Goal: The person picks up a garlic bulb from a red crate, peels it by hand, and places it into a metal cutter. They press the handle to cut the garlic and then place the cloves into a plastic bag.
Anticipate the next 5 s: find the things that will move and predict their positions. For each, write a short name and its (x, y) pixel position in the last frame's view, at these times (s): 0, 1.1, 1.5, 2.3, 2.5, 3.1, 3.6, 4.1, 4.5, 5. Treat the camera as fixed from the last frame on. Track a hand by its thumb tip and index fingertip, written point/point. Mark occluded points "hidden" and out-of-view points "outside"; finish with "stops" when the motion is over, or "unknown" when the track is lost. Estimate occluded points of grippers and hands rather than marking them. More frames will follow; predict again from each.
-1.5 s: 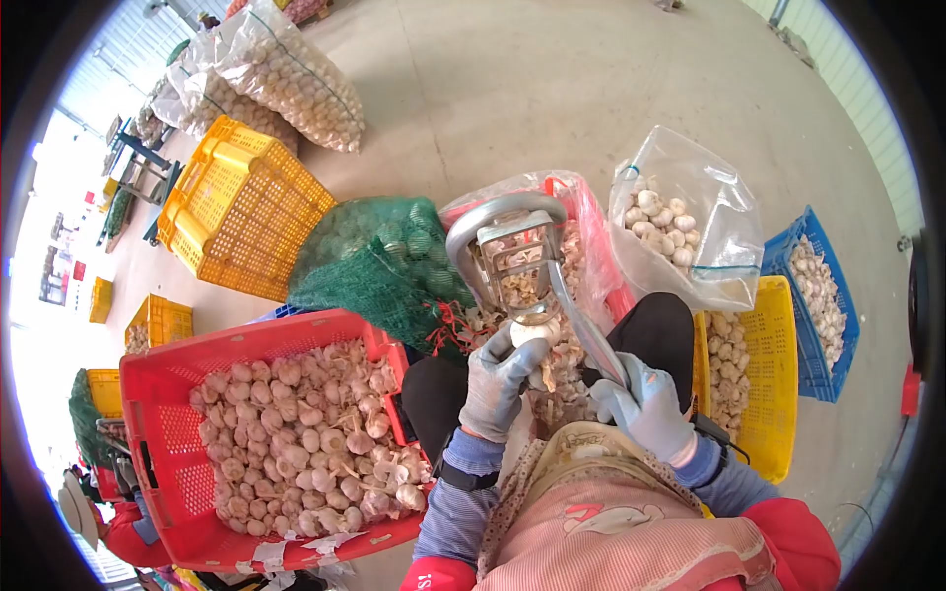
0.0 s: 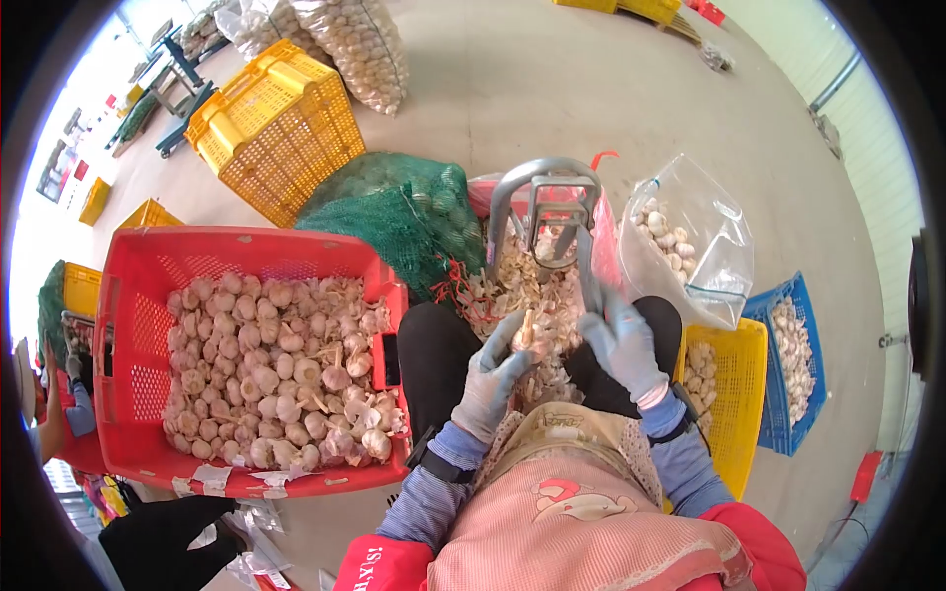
garlic bulb: (526, 337) (572, 387) (571, 394) (577, 401) (587, 389) hidden hidden hidden hidden hidden
garlic bulb: hidden hidden hidden hidden hidden hidden (422, 350) (534, 290) (550, 358) (539, 340)
left hand: (528, 353)/(518, 317) (566, 393)/(574, 368) (574, 412)/(571, 375) (553, 389)/(568, 391) (553, 394)/(560, 383) (344, 375)/(322, 365) (430, 363)/(422, 322) (550, 301)/(531, 277) (531, 327)/(549, 365) (547, 362)/(532, 313)
right hand: (589, 318)/(597, 290) (581, 363)/(580, 348) (585, 380)/(573, 384) (596, 372)/(574, 386) (615, 362)/(591, 382) (715, 366)/(709, 350) (601, 342)/(592, 338) (592, 340)/(591, 327) (565, 379)/(586, 328) (600, 345)/(598, 322)

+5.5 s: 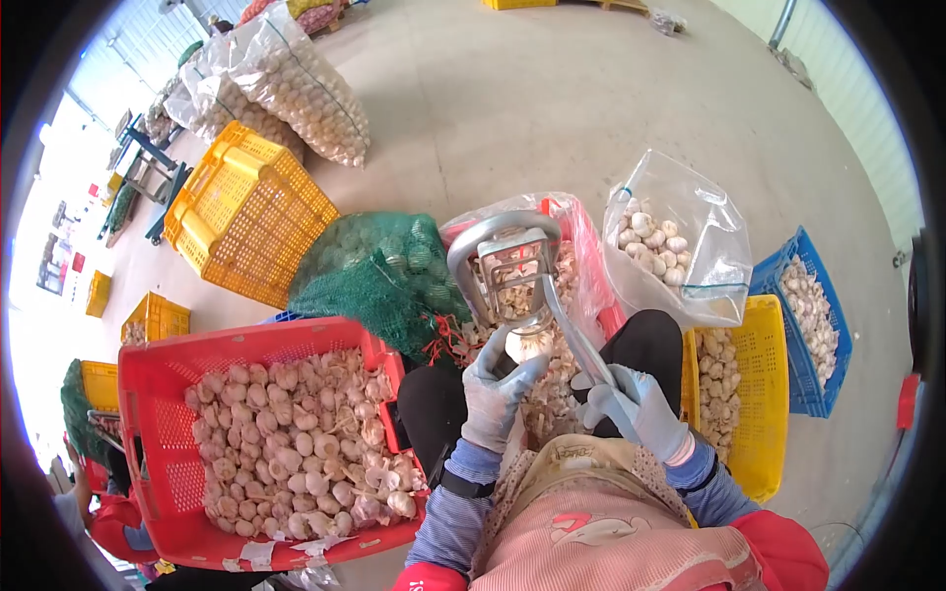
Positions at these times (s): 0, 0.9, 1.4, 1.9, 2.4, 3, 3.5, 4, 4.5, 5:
garlic bulb: (528, 344) (526, 350) (580, 420) (580, 425) (580, 430) (541, 442) (548, 446) (549, 448) (584, 440) (687, 252)
left hand: (539, 361)/(522, 327) (530, 362)/(523, 336) (561, 424)/(568, 424) (591, 447)/(588, 427) (588, 442)/(568, 406) (517, 416)/(535, 415) (523, 423)/(533, 403) (568, 457)/(550, 424) (553, 447)/(550, 425) (451, 440)/(447, 424)
right hand: (592, 390)/(582, 388) (571, 372)/(587, 338) (595, 414)/(569, 407) (575, 449)/(576, 452) (595, 398)/(578, 406) (581, 439)/(574, 426) (553, 459)/(550, 426) (563, 446)/(559, 436) (601, 403)/(575, 450) (716, 266)/(685, 285)

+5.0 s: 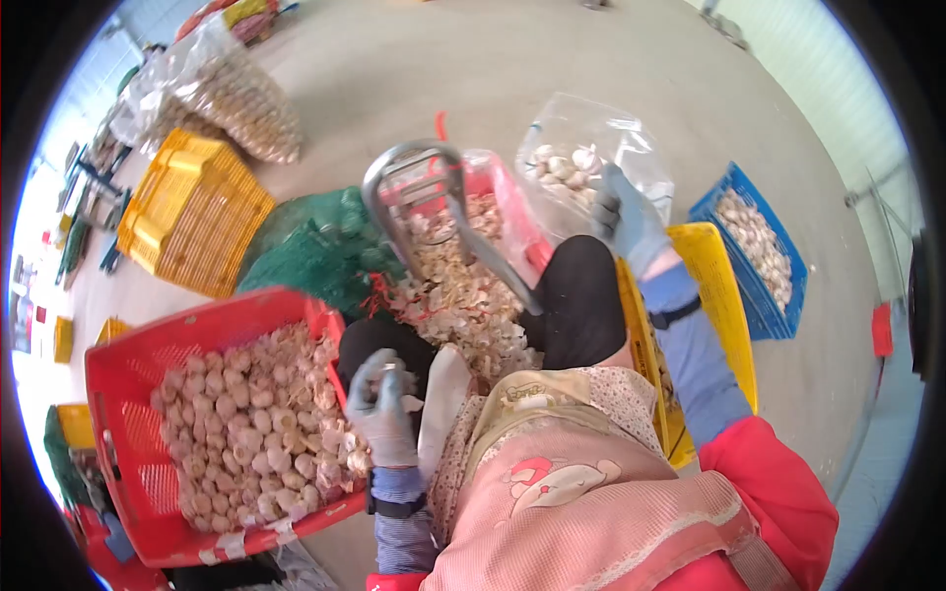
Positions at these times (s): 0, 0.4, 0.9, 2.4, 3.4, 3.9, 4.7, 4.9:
garlic bulb: hidden hidden (260, 372) (446, 278) (434, 297) (486, 330) (508, 368) (525, 352)
left hand: (389, 371)/(383, 356) (240, 389)/(229, 377) (260, 365)/(262, 360) (436, 276)/(446, 271) (404, 291)/(442, 283) (457, 320)/(472, 323) (509, 377)/(506, 369) (468, 360)/(473, 355)
right hand: (616, 165)/(592, 190) (495, 317)/(483, 331) (507, 271)/(513, 247) (496, 296)/(509, 285) (504, 303)/(509, 259) (484, 335)/(474, 331) (506, 346)/(496, 350) (531, 304)/(502, 350)

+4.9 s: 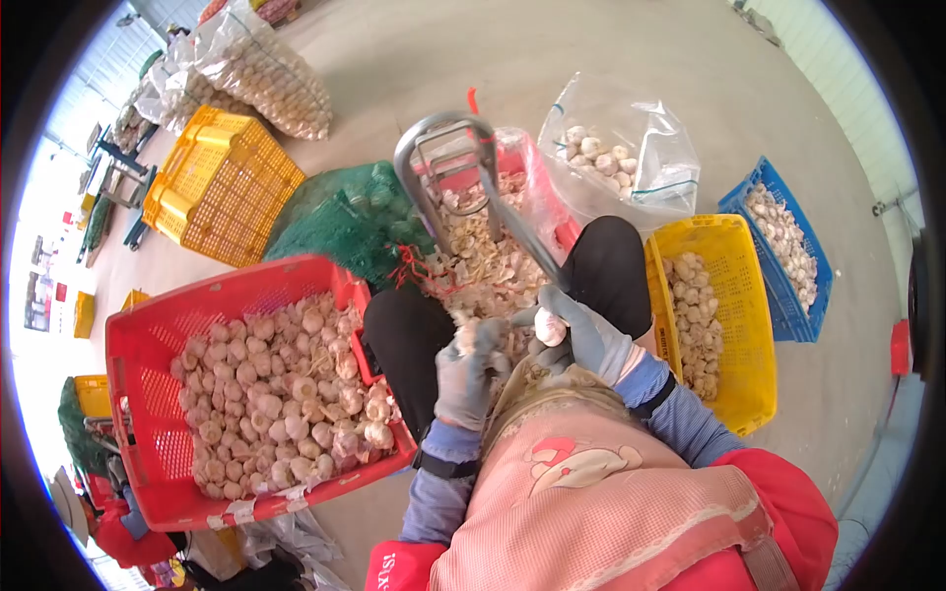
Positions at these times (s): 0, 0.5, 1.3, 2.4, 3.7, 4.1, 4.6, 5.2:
metal garlic cutter with lever handle: (486, 189) (486, 189) (486, 189) (477, 166) (482, 180) (482, 180) (468, 163) (482, 181)
garlic bulb: hidden hidden (282, 374) (470, 236) (506, 306) (495, 311) (467, 252) (510, 295)
left hand: (492, 332)/(497, 328) (275, 360)/(273, 348) (286, 380)/(268, 355) (483, 235)/(444, 219) (516, 323)/(498, 288) (484, 309)/(484, 299) (469, 270)/(463, 243) (499, 315)/(505, 274)
right hand: (558, 277)/(526, 324) (635, 184)/(622, 173) (543, 250)/(550, 221) (548, 280)/(542, 265) (525, 293)/(514, 283) (499, 353)/(490, 332) (551, 243)/(530, 250) (537, 289)/(530, 262)

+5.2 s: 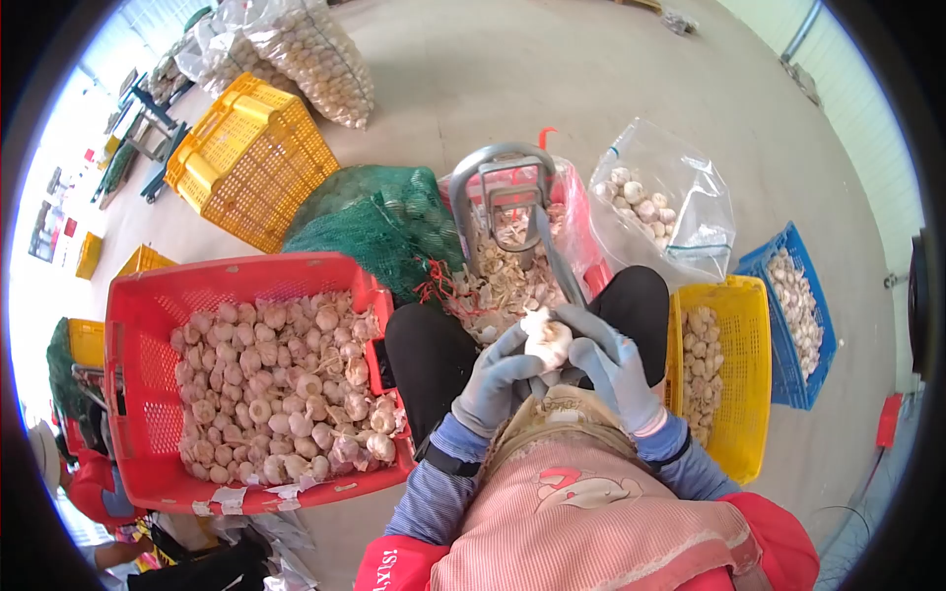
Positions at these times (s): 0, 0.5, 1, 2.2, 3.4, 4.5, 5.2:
garlic bulb: (547, 341) (541, 358) (560, 354) (544, 377) hidden hidden hidden
garlic bulb: hidden hidden hidden hidden (311, 352) (504, 283) (522, 353)
left hand: (533, 360)/(543, 318) (543, 357)/(542, 343) (513, 352)/(504, 325) (547, 398)/(536, 362) (317, 357)/(311, 343) (490, 295)/(495, 266) (527, 372)/(514, 328)
right hand: (575, 341)/(571, 312) (559, 373)/(547, 345) (570, 373)/(571, 319) (557, 368)/(546, 374) (603, 319)/(614, 283) (596, 314)/(575, 322) (544, 367)/(539, 331)

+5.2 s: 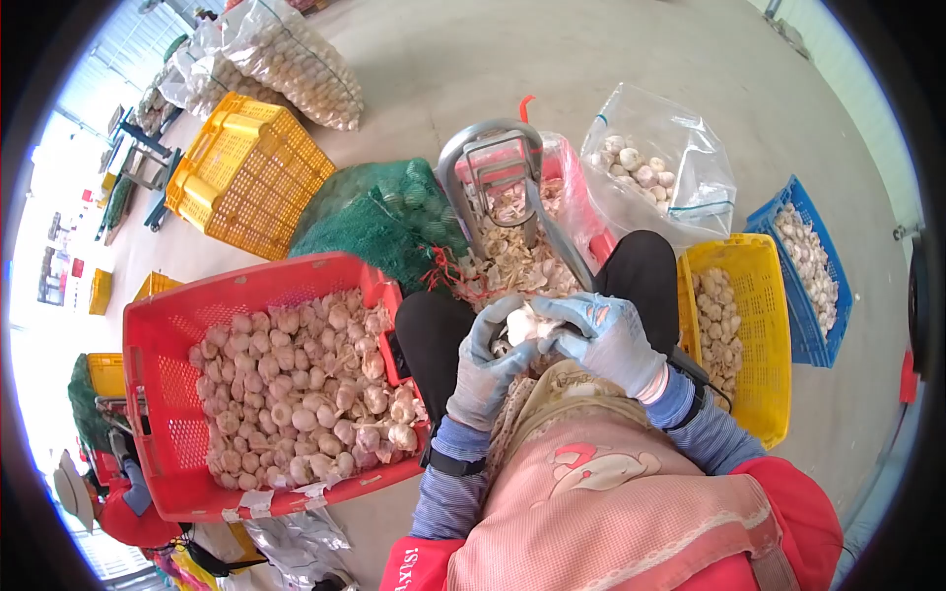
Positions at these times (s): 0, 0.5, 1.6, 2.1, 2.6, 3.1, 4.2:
garlic bulb: (528, 327) (487, 327) (507, 269) (514, 247) (499, 249) (558, 309) hidden
left hand: (535, 345)/(518, 303) (461, 329)/(487, 303) (507, 285)/(499, 249) (507, 251)/(520, 234) (485, 256)/(514, 240) (542, 338)/(546, 324) (371, 365)/(349, 348)
right hand: (551, 338)/(541, 302) (572, 333)/(576, 294) (567, 270)/(567, 258) (576, 275)/(572, 274) (562, 265)/(573, 226) (566, 292)/(554, 282) (606, 270)/(597, 262)

